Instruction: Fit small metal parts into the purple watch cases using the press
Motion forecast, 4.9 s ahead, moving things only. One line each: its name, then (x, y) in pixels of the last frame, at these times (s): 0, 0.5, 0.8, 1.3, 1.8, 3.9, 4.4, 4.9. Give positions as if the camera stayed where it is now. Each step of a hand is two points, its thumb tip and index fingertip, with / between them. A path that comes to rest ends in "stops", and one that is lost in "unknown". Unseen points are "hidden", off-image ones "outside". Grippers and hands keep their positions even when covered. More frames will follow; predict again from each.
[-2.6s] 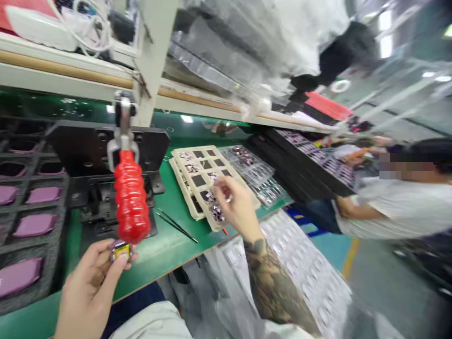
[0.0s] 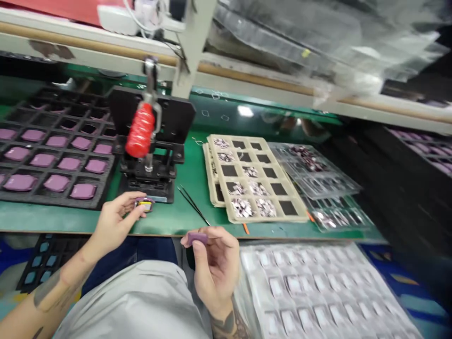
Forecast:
red-handled press lever: (141, 130) (141, 130) (141, 130) (141, 130) (141, 130) (203, 133) (198, 155) (198, 155)
black tweezers: (194, 205) (194, 205) (194, 205) (194, 205) (194, 205) (194, 205) (185, 193) (178, 211)
purple watch case: hidden hidden hidden hidden (99, 134) (2, 112) (11, 111) (23, 108)
purple watch case: (68, 124) (68, 124) (68, 124) (68, 124) (68, 124) (68, 124) (87, 151) (117, 191)
purple watch back cover: (197, 238) (148, 202) hidden hidden hidden hidden hidden hidden
left hand: (148, 205)/(146, 196) (144, 204)/(149, 191) (142, 201)/(148, 192) (147, 202)/(152, 191) (147, 216)/(148, 202) (26, 115)/(22, 114) unknown
right hand: (202, 242)/(206, 229) (150, 209)/(144, 197) (154, 204)/(153, 188) (173, 182)/(174, 154) (160, 123)/(159, 44) (125, 147)/(126, 122) (190, 197)/(185, 180) (178, 205)/(176, 196)

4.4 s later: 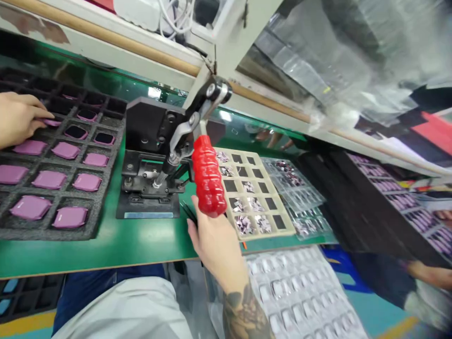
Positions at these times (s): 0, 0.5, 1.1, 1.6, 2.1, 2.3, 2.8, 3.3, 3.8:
black tweezers: (189, 213) (189, 241) (191, 238) (192, 234) (222, 241) (243, 197) (192, 214) stops
purple watch case: (76, 166) (120, 227) (153, 226) (147, 224) (139, 220) (145, 224) (146, 230) (147, 229) (155, 243)
right hand: (194, 217)/(190, 198) (186, 231)/(186, 223) (167, 229)/(164, 225) (180, 234)/(175, 228) (223, 236)/(211, 248) (229, 205)/(225, 202) (244, 203)/(237, 197) (251, 199)/(243, 189) (162, 223)/(159, 224)

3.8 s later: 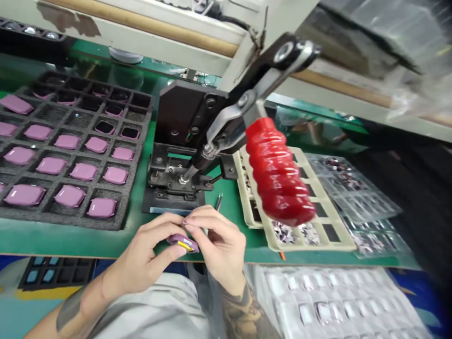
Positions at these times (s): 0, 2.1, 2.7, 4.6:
purple watch case: (183, 243) (165, 232) (168, 214) (173, 235)
purple watch back cover: hidden (351, 325) (180, 224) hidden
left hand: (185, 244)/(193, 243) (174, 239)/(182, 223) (172, 217)/(170, 202) (167, 242)/(173, 222)
right hand: (190, 223)/(187, 223) (334, 324)/(340, 305) (183, 231)/(183, 219) (249, 223)/(240, 195)

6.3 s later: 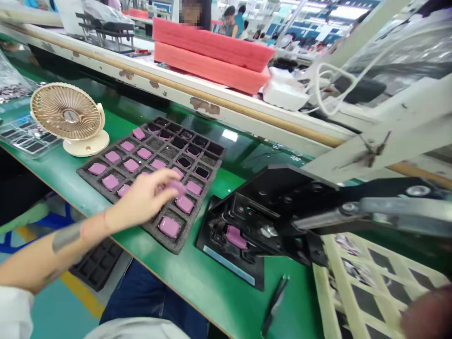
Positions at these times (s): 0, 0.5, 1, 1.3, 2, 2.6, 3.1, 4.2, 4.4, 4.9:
red-handled press lever: (409, 286) (387, 277) (301, 247) stops
black tweezers: (275, 305) (275, 305) (278, 316) (297, 338) (283, 327) (297, 329) outside (269, 317) stops
purple watch case: (175, 186) (155, 144) (158, 146) (160, 147) (160, 147) (160, 147) (160, 147) hidden hidden hidden
purple watch case: (184, 162) (184, 162) (190, 158) (194, 221) (226, 277) (222, 269) (222, 269) (222, 282) (219, 281) (220, 289)
left hand: (176, 187)/(179, 179) (159, 143)/(161, 140) (192, 156)/(183, 153) (189, 228)/(189, 194) (226, 285)/(229, 262) (224, 274)/(224, 252) (221, 271)/(217, 247) (220, 284)/(213, 258) (216, 283)/(211, 258) (217, 300)/(216, 281)

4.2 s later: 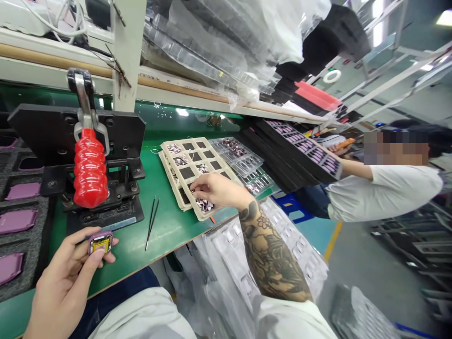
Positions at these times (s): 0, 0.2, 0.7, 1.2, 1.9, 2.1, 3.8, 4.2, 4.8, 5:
purple watch case: (100, 244) (101, 245) (110, 248) (118, 248) (120, 250) (122, 245) hidden hidden (102, 235) (101, 234)
purple watch back cover: hidden hidden hidden hidden hidden hidden (257, 270) (235, 245) (100, 242) (95, 250)
small metal part: hidden hidden hidden (199, 186) (201, 183) (166, 211) hidden hidden hidden hidden
left hand: (103, 246)/(98, 229) (101, 248)/(97, 231) (113, 256)/(113, 241) (118, 254)/(125, 243) (121, 255)/(125, 246) (121, 251)/(129, 245) unknown
right hand: (195, 194)/(193, 196) (192, 197)/(192, 197) (202, 182)/(193, 184) (203, 183)/(201, 184) (204, 183)/(199, 182) (167, 212)/(163, 210) (262, 282)/(253, 268) (238, 249)/(235, 247) (110, 236)/(96, 232) (107, 247)/(93, 245)

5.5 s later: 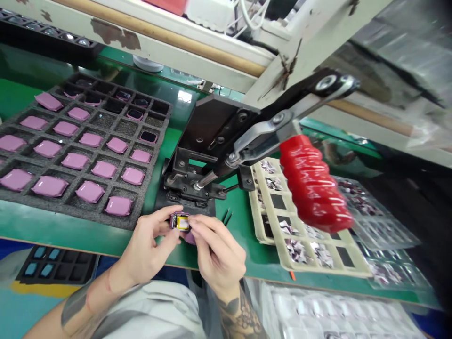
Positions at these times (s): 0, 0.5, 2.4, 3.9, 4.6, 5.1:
red-handled press lever: (314, 185) (314, 185) (343, 183) (329, 18) (299, 133) (284, 187)
purple watch case: hidden hidden hidden (187, 190) (102, 121) (101, 120)
purple watch case: (181, 222) (178, 218) (172, 224) (209, 218) (192, 189) hidden
purple watch back cover: (189, 237) (179, 234) hidden hidden hidden hidden
left hand: (181, 229)/(183, 208) (177, 222)/(181, 206) (185, 236)/(177, 219) (200, 231)/(204, 212) (101, 119)/(101, 117) (148, 138)/(149, 137)
right hand: (197, 231)/(189, 223) (181, 245)/(174, 233) unknown

